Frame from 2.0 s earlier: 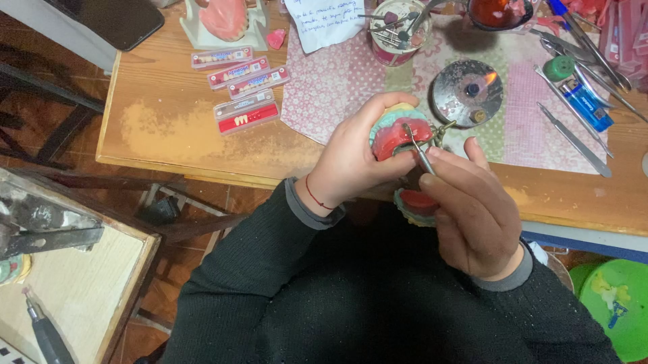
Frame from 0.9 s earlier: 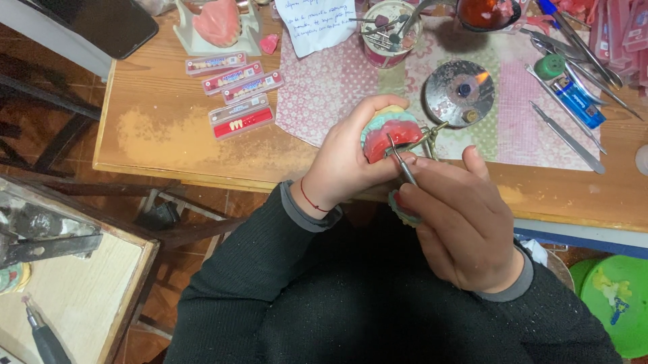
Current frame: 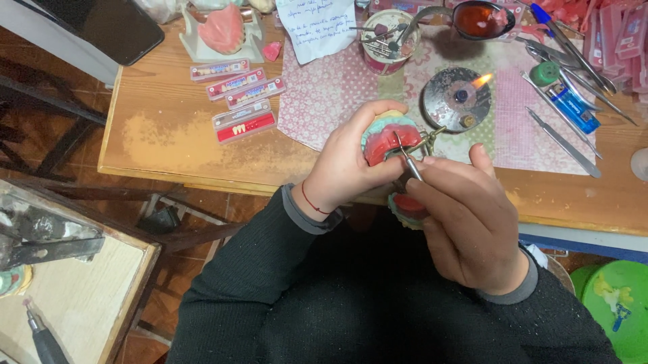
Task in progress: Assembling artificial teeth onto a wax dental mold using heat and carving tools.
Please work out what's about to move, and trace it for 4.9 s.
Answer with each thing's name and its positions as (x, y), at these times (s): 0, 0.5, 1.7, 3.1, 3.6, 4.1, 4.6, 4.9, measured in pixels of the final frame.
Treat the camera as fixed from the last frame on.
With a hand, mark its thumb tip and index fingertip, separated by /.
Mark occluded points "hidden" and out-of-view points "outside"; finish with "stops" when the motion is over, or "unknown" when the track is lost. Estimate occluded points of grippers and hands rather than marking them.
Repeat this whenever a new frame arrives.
wax dental mold on articulator: (399, 164) (398, 162) (402, 164) (401, 166) (401, 166) (405, 165) (392, 146) (390, 143)
metal wax carving tool: (412, 168) (406, 175) (417, 167) (412, 171) (420, 164) (644, 63) outside outside
left hand: (404, 160)/(399, 107) (412, 164)/(401, 108) (409, 163)/(401, 108) (405, 164)/(401, 109) (408, 164)/(400, 109) (406, 151)/(406, 103) (397, 133)/(414, 80) (396, 135)/(417, 87)
right hand: (431, 207)/(415, 184) (422, 218)/(404, 192) (443, 212)/(431, 185) (430, 213)/(424, 178) (432, 204)/(428, 179) (588, 70)/(568, 42) (588, 67)/(563, 45) (602, 64)/(580, 40)

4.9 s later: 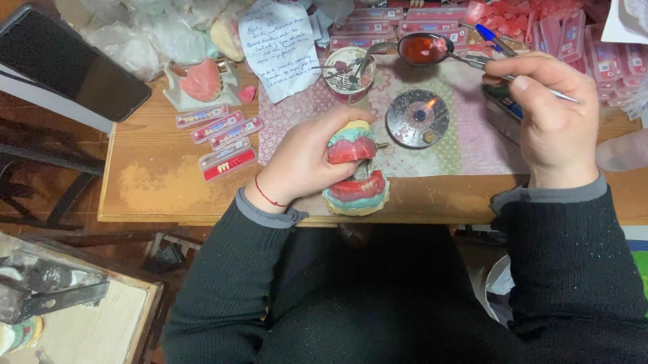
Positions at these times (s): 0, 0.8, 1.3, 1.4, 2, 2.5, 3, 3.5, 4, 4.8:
metal wax carving tool: (512, 78) (480, 145) (474, 144) stops
open red tooth case with three teeth: (228, 160) (228, 160) (228, 160) (228, 160) (228, 160) (228, 160) (228, 160) (228, 160) (228, 160) (147, 185)
left hand: (358, 160)/(369, 118) (348, 177)/(349, 118) (317, 157)/(316, 133) (314, 157)/(314, 134) (315, 159)/(313, 133) (313, 159)/(312, 132) (312, 160)/(311, 132) (315, 164)/(311, 136) (227, 203)/(222, 192) (161, 175)/(152, 160)
right hand: (520, 85)/(500, 67) (482, 152)/(483, 148) (390, 153)/(396, 134) (388, 149)/(401, 137) (386, 150)/(399, 144) (487, 111)/(505, 116) (437, 41)/(426, 25) (528, 78)/(519, 88) (563, 223)/(571, 223) (225, 281)/(220, 263)

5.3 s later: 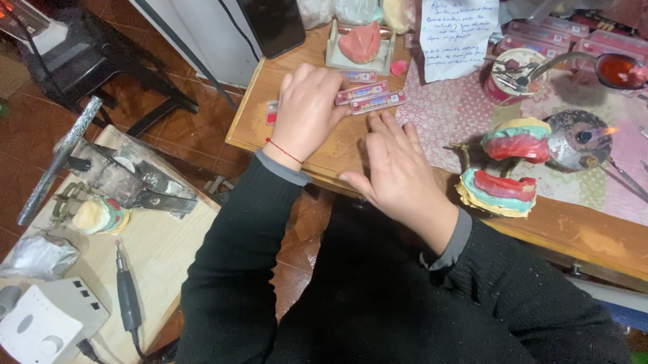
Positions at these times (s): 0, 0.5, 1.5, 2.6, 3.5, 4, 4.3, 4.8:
red tooth case with full row of teeth: (360, 93) (338, 124) (352, 148) (360, 126) (371, 118) hidden hidden hidden
left hand: (348, 109)/(341, 93) (319, 124)/(312, 119) (354, 153)/(350, 140) (357, 141)/(349, 111) (381, 132)/(378, 132) (571, 27)/(548, 26) (634, 49)/(627, 42) (506, 55)/(498, 45)
right hand: (340, 176)/(369, 139) (357, 158)/(380, 106) (372, 153)/(366, 139) (369, 196)/(370, 172) (366, 208)/(381, 187) (378, 204)/(389, 194) (385, 205)/(383, 168) (367, 199)/(377, 186)

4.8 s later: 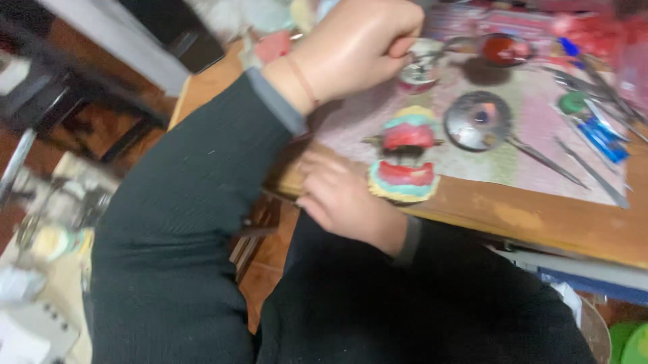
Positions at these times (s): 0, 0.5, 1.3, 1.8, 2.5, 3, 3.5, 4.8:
red tooth case with full row of teeth: hidden (293, 134) (297, 129) (296, 129) (271, 113) stops
gray rotary handpiece with pink bur: (95, 309) (95, 309) (95, 309) (95, 309) (95, 309) (95, 309) (95, 309) (209, 219)
left hand: (402, 52)/(390, 45) (271, 147)/(269, 142) (275, 135)/(276, 139) (281, 150)/(279, 146) (264, 159)/(258, 154) (262, 285)/(258, 277) (200, 303)/(200, 302) (89, 315)/(93, 311)
right hand: (303, 204)/(309, 190) (285, 201)/(300, 172) (286, 202)/(299, 172) (290, 204)/(295, 168) (290, 197)/(288, 179) (297, 253)/(294, 258) (254, 292)/(224, 281) (178, 221)/(199, 234)

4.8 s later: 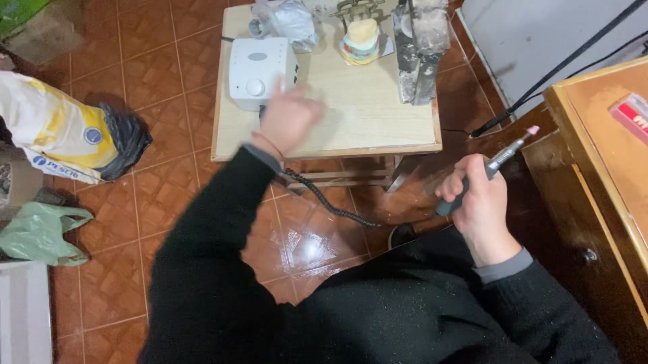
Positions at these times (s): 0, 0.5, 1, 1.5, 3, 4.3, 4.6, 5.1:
gray rotary handpiece with pink bur: (480, 177) (463, 194) (462, 211) (453, 219) (458, 225) (454, 222) stops
small artificial tooth: hidden hidden hidden (433, 203) (447, 219) stops
left hand: (314, 114)/(316, 115) (302, 101)/(300, 96) (303, 97)/(304, 87) (428, 203)/(428, 196) (446, 223)/(442, 216) stops
right hand: (473, 153)/(463, 178) (476, 169)/(457, 184) (463, 189)/(454, 199) (436, 203)/(429, 210) (438, 230)/(451, 229) (436, 224)/(450, 225) (435, 223)/(453, 223) (434, 223)/(456, 224)

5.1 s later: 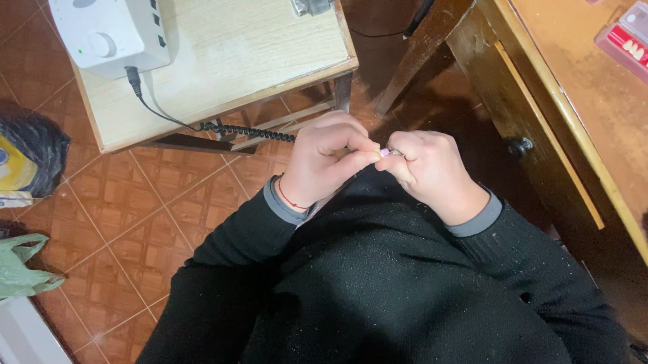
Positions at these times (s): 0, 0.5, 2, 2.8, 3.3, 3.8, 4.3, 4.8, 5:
right hand: (371, 163)/(397, 158) (377, 157)/(379, 160) (371, 168)/(394, 162) (374, 175)/(403, 166) (373, 173)/(405, 164) (375, 173)/(398, 169) (374, 169)/(394, 166) (376, 165)/(399, 162) (374, 170)/(401, 164)

